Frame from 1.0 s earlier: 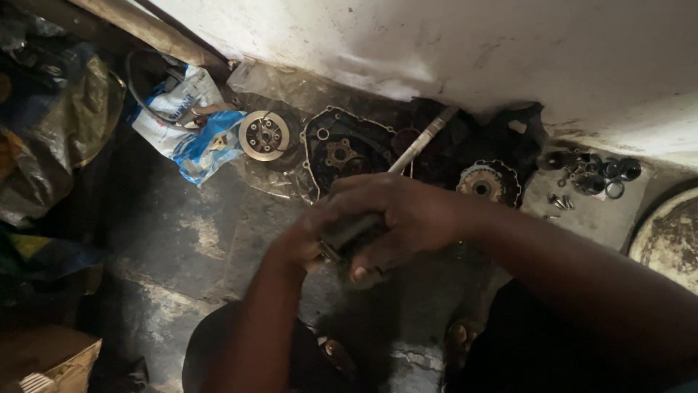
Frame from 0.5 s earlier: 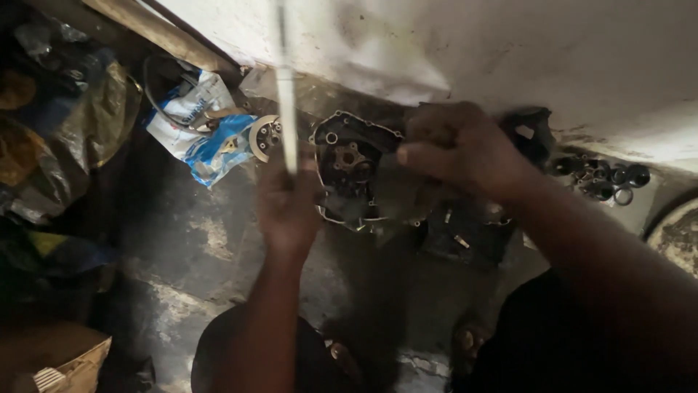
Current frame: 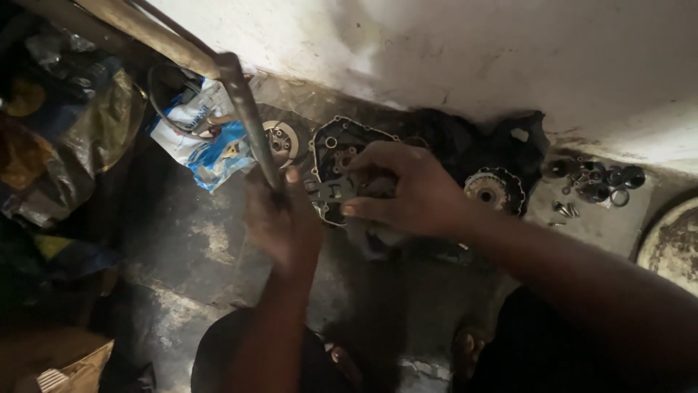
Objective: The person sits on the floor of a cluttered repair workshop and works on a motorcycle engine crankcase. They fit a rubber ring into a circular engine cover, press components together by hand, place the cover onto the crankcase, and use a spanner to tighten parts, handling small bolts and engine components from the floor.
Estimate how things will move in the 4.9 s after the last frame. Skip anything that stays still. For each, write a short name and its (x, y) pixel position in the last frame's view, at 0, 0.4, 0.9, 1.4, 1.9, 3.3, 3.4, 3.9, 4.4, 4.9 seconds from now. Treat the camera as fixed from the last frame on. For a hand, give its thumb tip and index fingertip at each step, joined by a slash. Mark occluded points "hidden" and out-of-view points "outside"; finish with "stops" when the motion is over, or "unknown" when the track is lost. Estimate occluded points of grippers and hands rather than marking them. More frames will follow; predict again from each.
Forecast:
T-handle socket wrench: (246, 115) (242, 123) (257, 130) (292, 114) (432, 147) (442, 144) stops
dark greasy rag: (376, 213) (373, 200) (376, 203) (387, 214) (485, 181) hidden hidden hidden hidden hidden
small grey metal engine part: (326, 192) (329, 190) (329, 186) (348, 178) (259, 157) (242, 160) (243, 162) (244, 162) (254, 165) hidden
star-shaped clutch lifter plate: (345, 159) (345, 159) (345, 159) (345, 159) (345, 159) (345, 159) (345, 159) (352, 165) (354, 161) (324, 176)
left hand: (291, 169)/(281, 160) (287, 173)/(279, 165) (291, 172)/(283, 162) (340, 171)/(335, 151) (277, 149)/(275, 142) (252, 152)/(253, 144) (254, 150)/(255, 142) (256, 153)/(257, 144) (269, 156)/(267, 148) (322, 161)/(337, 160)
right hand: (350, 215)/(349, 171) (348, 220)/(347, 153) (347, 215)/(348, 153) (370, 192)/(360, 148) (466, 160)/(475, 149) (366, 185)/(374, 173) (359, 179)/(361, 163) (364, 185)/(371, 177) (356, 168)/(367, 140) (332, 166)/(337, 154)

